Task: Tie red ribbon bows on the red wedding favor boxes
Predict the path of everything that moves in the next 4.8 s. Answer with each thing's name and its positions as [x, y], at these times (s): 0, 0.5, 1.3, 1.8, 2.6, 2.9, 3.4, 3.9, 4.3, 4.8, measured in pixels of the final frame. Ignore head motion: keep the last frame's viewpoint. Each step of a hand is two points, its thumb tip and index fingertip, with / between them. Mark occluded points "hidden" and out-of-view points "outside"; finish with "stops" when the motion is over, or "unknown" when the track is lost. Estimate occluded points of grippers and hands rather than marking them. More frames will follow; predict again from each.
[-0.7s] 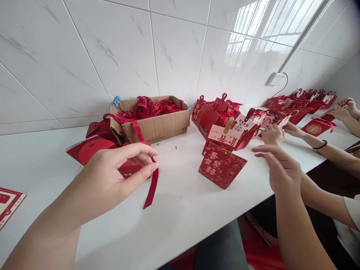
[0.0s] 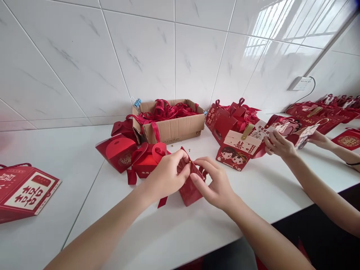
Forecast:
red floral favor box with gold characters: [190, 184] [198, 178] [199, 177] [198, 177] [199, 178] [199, 177] [200, 177] [199, 178] stops
small gold fastener: [190, 160] hidden hidden hidden hidden [201, 158] [201, 159] [201, 159] [201, 160] hidden
left hand: [191, 164]/[191, 168] [194, 170]/[196, 165] [194, 168]/[196, 164] [194, 166]/[197, 164] [194, 166]/[196, 161] [193, 165]/[196, 161] [194, 165]/[197, 161] [194, 166]/[196, 162] [193, 166]/[196, 163] [196, 168]/[199, 166]
right hand: [194, 174]/[189, 167] [198, 170]/[198, 166] [201, 168]/[197, 164] [198, 164]/[201, 166] [196, 160]/[202, 161] [196, 167]/[196, 163] [198, 167]/[196, 163] [197, 167]/[197, 168] [196, 170]/[200, 169] [198, 165]/[200, 174]

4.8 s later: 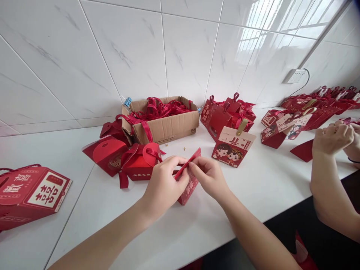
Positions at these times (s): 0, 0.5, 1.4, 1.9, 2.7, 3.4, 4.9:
red floral favor box with gold characters: [188, 184] [191, 183] [188, 181] [191, 174] [194, 178] [191, 182] [194, 184]
left hand: [188, 168]/[191, 166] [196, 174]/[200, 170] [177, 168]/[176, 169] [170, 165]/[170, 166] [180, 164]/[186, 153] [191, 166]/[190, 166] [195, 175]/[193, 175]
right hand: [190, 166]/[193, 175] [197, 168]/[203, 175] [190, 211]/[201, 180] [198, 180]/[200, 167] [202, 165]/[209, 154] [194, 168]/[197, 168] [158, 131]/[161, 134]

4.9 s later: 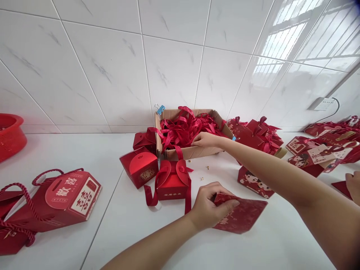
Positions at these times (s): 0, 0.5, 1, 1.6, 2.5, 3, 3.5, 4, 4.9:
red floral favor box with gold characters: [239, 214] [239, 215] [237, 212] [236, 216] [240, 221] [241, 225] [241, 227] [241, 227] [240, 220]
red handle strap: hidden [196, 133] [235, 187] [218, 200] [212, 173] [213, 174] [213, 174] [213, 174] [219, 171]
left hand: [239, 204]/[235, 202] [240, 203]/[236, 201] [239, 199]/[237, 198] [238, 203]/[238, 198] [234, 186]/[227, 189] [233, 184]/[227, 189] [233, 183]/[227, 189] [233, 183]/[228, 187] [230, 182]/[210, 158]
right hand: [190, 145]/[191, 148] [199, 134]/[195, 132] [259, 196]/[254, 201] [247, 207]/[243, 207] [240, 193]/[238, 182] [238, 191]/[239, 189] [237, 192]/[236, 191] [237, 191]/[238, 192] [238, 187]/[238, 189]

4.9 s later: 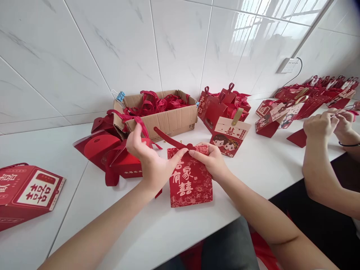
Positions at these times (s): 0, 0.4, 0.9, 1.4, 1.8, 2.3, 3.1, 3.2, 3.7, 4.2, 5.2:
red handle strap: [170, 140] [176, 145] [179, 148] [177, 145] stops
left hand: [184, 149]/[150, 126] [184, 151]/[179, 146] [187, 150]/[182, 143] [186, 148]/[176, 138] [188, 146]/[179, 144] [188, 148]/[178, 141] [188, 147]/[181, 144] stops

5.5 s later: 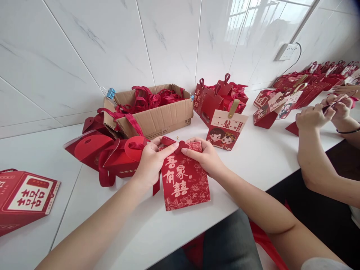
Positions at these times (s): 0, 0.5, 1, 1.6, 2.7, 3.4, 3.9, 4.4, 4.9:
red floral favor box with gold characters: [186, 177] [186, 177] [185, 177] [185, 177] [184, 179] hidden hidden hidden [174, 166]
red handle strap: [169, 141] [169, 141] [169, 141] [168, 141] [170, 143] hidden hidden hidden [159, 140]
left hand: [180, 144]/[174, 144] [180, 144]/[175, 145] [181, 144]/[175, 145] [181, 143]/[175, 145] [180, 148]/[178, 150] unknown
right hand: [181, 149]/[186, 147] [181, 149]/[185, 146] [181, 150]/[184, 148] [182, 149]/[182, 150] [181, 149]/[182, 153] [184, 145]/[182, 144] [176, 138]/[173, 135] [172, 152]/[170, 152] [204, 128]/[203, 129]

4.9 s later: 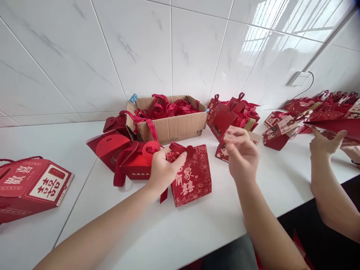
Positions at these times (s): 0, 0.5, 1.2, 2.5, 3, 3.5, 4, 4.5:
red floral favor box with gold characters: [190, 175] [190, 180] [192, 180] [197, 179] [198, 179] [196, 179] stops
red handle strap: [178, 148] [180, 152] [183, 159] [196, 184] [198, 177] [195, 174] [193, 174] [189, 182]
left hand: [187, 152]/[185, 156] [189, 157]/[189, 159] [191, 162]/[189, 165] [204, 190]/[212, 189] [194, 172]/[212, 171] [189, 173]/[204, 178] [191, 178]/[202, 184] [190, 179]/[199, 187]
right hand: [225, 143]/[223, 143] [192, 160]/[193, 161] [193, 163]/[197, 165] [208, 191]/[211, 188] [205, 188]/[207, 181] [202, 189]/[204, 182] stops

